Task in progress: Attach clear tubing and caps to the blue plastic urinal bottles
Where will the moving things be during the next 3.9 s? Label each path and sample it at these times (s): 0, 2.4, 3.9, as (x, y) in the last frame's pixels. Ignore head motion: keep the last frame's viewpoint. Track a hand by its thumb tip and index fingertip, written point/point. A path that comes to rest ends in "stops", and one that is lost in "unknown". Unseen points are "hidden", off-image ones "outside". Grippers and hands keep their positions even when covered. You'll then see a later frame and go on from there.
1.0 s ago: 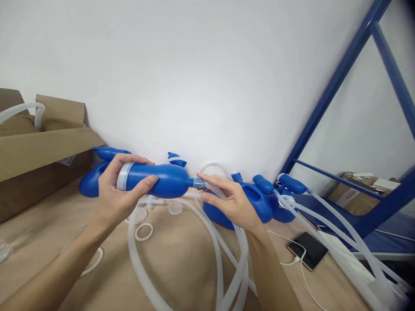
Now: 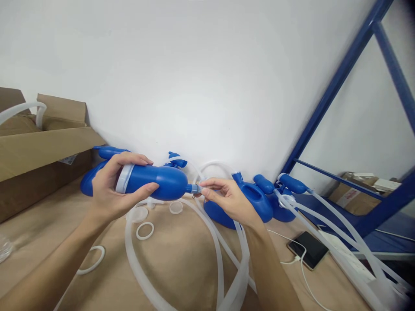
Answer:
blue funnel attachment with handle: (157, 182) hidden (218, 175)
long clear tube: (244, 255) hidden (266, 240)
blue urinal bottle: (220, 214) (209, 186) (227, 192)
right hand: (200, 189)/(195, 187) (219, 171)/(219, 163) (233, 181)/(235, 177)

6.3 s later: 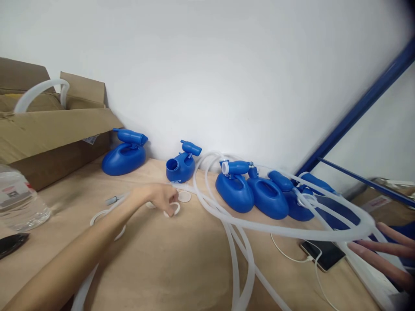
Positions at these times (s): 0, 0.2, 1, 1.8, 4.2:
blue urinal bottle: (181, 168) (181, 168) (181, 168) (183, 167) (183, 197)
blue funnel attachment with handle: (191, 149) (191, 149) (191, 149) (191, 149) (222, 188)
white plastic ring: (172, 208) (173, 170) (172, 163) (170, 162) (153, 154)
left hand: (169, 215)/(171, 208) (177, 175)/(175, 166) (175, 166)/(171, 154) (174, 165)/(172, 155) (167, 162)/(163, 155)

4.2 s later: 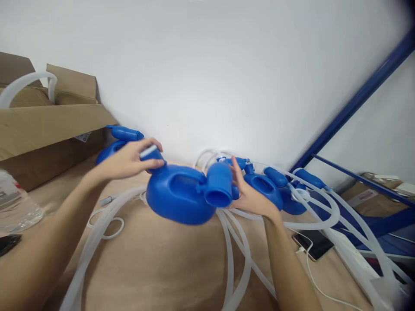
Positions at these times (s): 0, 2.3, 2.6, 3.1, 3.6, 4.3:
blue urinal bottle: (180, 195) (188, 222) stops
blue funnel attachment with handle: (219, 185) (225, 200) (212, 188) (203, 177) (197, 168) (194, 181)
white plastic ring: (148, 152) hidden hidden hidden (152, 198) (150, 201)
left hand: (163, 161)/(159, 153) (177, 188)/(179, 196) (178, 197)/(178, 178) (195, 194)/(198, 176) (186, 170)/(185, 156) (149, 221)/(173, 192)
right hand: (220, 203)/(233, 156) (199, 210)/(198, 201) (196, 203)/(196, 191) (195, 197)/(203, 177) (200, 191)/(205, 188) (201, 185)/(215, 195)

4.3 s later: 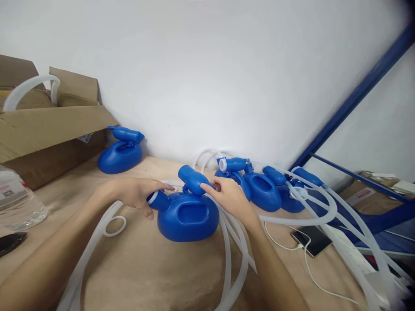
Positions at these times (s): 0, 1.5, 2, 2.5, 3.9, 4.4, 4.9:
blue urinal bottle: (188, 218) (198, 226) (191, 220) (191, 220) (203, 244) (201, 220) (193, 215)
blue funnel attachment with handle: (194, 181) (208, 188) (201, 179) (200, 181) (199, 191) (208, 179) (203, 178)
white plastic ring: (152, 198) (218, 247) stops
white plastic ring: (115, 225) (136, 207) (185, 172) (183, 178) hidden (191, 173) (191, 173)
left hand: (151, 218)/(173, 191) (135, 204)/(147, 191) (188, 179)/(189, 165) (185, 184)/(186, 172) (193, 206)/(198, 192) (165, 198)/(170, 191) (155, 201)/(165, 192)
right hand: (201, 183)/(215, 193) (223, 183)/(226, 189) (215, 175)/(214, 181) (213, 174)/(206, 172) (199, 191)/(197, 183) (209, 174)/(212, 169) (209, 180)/(208, 169)

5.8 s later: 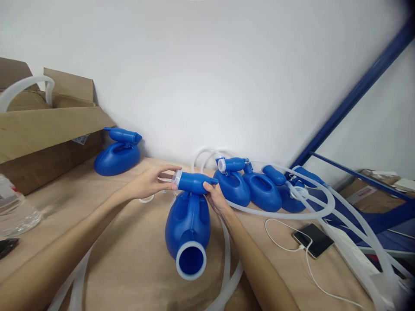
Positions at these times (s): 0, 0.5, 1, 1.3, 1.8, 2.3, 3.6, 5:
blue urinal bottle: (188, 227) (193, 227) (197, 228) (200, 223) (200, 231) stops
blue funnel attachment with handle: (195, 182) (199, 181) (197, 183) (172, 172) (185, 204) (189, 204) (209, 173) (209, 179)
clear cap with strap: (177, 179) (182, 179) (180, 180) (155, 160) (149, 191) (149, 202) (201, 152) (206, 156)
left hand: (179, 188)/(182, 171) (186, 191)/(182, 175) (185, 193)/(184, 172) (165, 164)/(168, 154) (161, 186)/(173, 170) (163, 235)/(178, 162) (174, 164)/(176, 166) (186, 178)/(185, 170)
right hand: (203, 181)/(199, 174) (206, 178)/(200, 173) (204, 184)/(198, 176) (197, 198)/(204, 167) (195, 237)/(197, 182) (202, 232)/(197, 179) (198, 194)/(221, 168) (195, 194)/(219, 155)

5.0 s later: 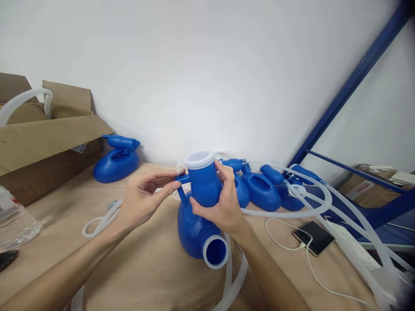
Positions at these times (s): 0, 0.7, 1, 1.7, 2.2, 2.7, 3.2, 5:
blue funnel attachment with handle: (204, 181) (202, 180) (200, 182) (206, 180) (205, 180) (205, 183) (205, 184) (137, 176)
clear cap with strap: (200, 159) (196, 159) (191, 163) (198, 159) (202, 166) (209, 175) (209, 175) (130, 172)
left hand: (182, 181)/(181, 174) (176, 184)/(185, 180) (173, 187)/(186, 180) (182, 186)/(174, 178) (184, 196)/(184, 197) (190, 211)/(198, 210) unknown
right hand: (192, 196)/(212, 158) (189, 194)/(212, 156) (191, 194)/(209, 160) (192, 195)/(211, 158) (189, 190)/(204, 163) (193, 192)/(199, 172) (192, 192)/(204, 167) (191, 224)/(202, 210)

